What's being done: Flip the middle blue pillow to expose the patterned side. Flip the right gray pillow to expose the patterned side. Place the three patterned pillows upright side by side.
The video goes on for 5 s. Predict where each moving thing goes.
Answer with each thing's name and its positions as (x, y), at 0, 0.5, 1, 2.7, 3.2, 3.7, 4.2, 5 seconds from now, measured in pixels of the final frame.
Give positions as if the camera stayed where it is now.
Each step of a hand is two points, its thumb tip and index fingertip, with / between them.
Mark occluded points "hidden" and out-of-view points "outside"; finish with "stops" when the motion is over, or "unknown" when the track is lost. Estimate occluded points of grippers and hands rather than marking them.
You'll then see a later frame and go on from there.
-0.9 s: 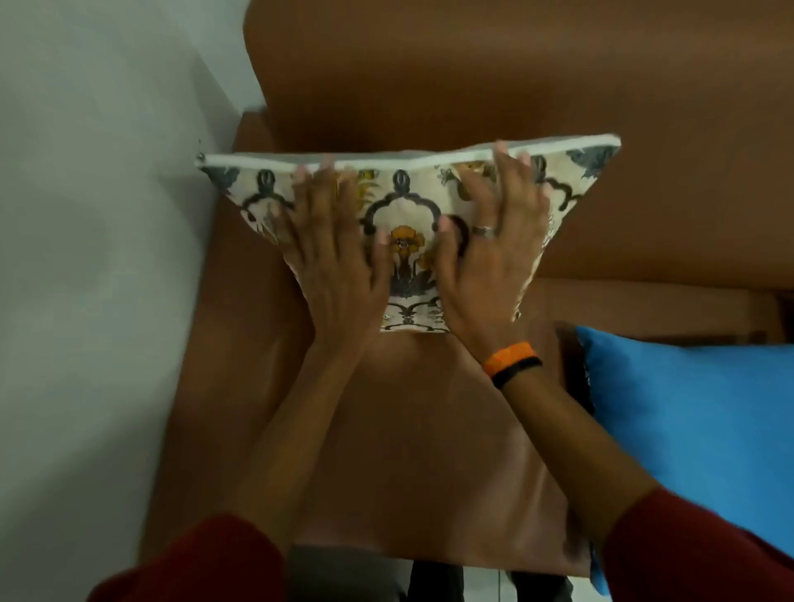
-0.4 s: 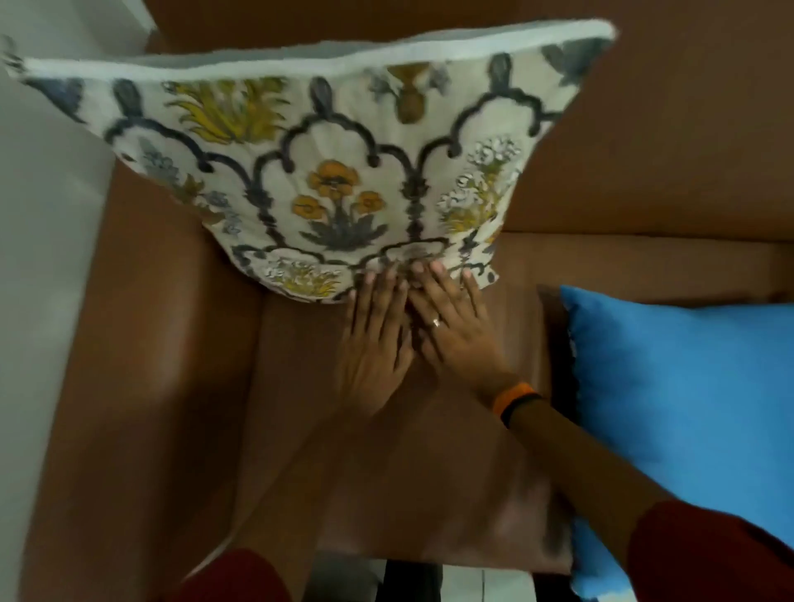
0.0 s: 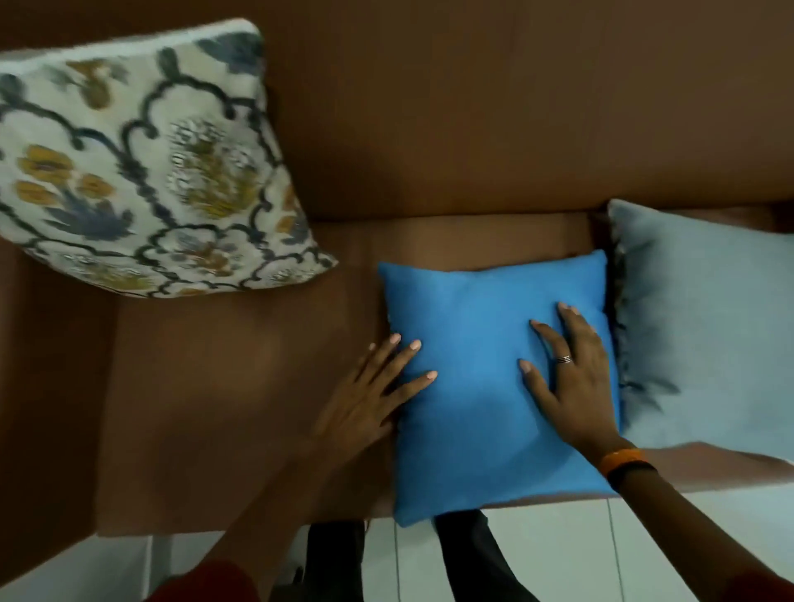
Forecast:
blue pillow with fan pattern: (500, 379) (548, 344) (518, 147) (440, 186) (440, 186) (440, 186) (440, 186) (448, 182)
cream floral pillow with gray back: (720, 329) (720, 329) (720, 329) (759, 191) (719, 158) (634, 170) (688, 122) (745, 178)
left hand: (386, 409)/(426, 361) (380, 330)/(378, 364) (427, 190)/(413, 136) (774, 219)/(741, 175) outside outside outside/(761, 77) (617, 175)/(564, 11)
right hand: (523, 358)/(535, 323) (633, 268)/(603, 275) (566, 173)/(589, 132) outside outside (788, 252)/outside outside (629, 252)/(650, 220)

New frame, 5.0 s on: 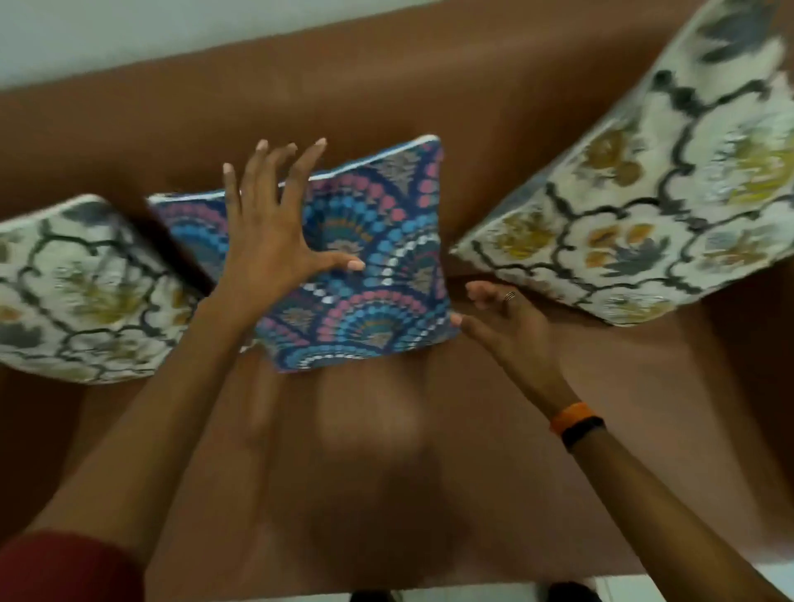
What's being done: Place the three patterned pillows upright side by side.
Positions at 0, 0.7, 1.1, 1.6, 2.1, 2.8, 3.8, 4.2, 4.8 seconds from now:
cream floral pillow with gray back: (62, 304) (62, 304) (62, 304) (57, 298) outside outside outside stops
blue pillow with fan pattern: (341, 261) (368, 214) (372, 229) (435, 230) (435, 230) (435, 230) (405, 222) (399, 240) (389, 228)
left hand: (373, 262)/(312, 145) (243, 317)/(197, 266) (252, 317)/(179, 245) (41, 322)/outside outside outside (229, 307)/(146, 213) (276, 310)/(218, 233) (287, 309)/(217, 236)
right hand: (452, 317)/(465, 287) (385, 263)/(429, 185) (376, 274)/(441, 192) (113, 365)/(163, 304) (38, 311)/(101, 233) (28, 324)/(66, 230) (348, 225)/(384, 177) (395, 239)/(407, 199) (371, 191)/(389, 145)

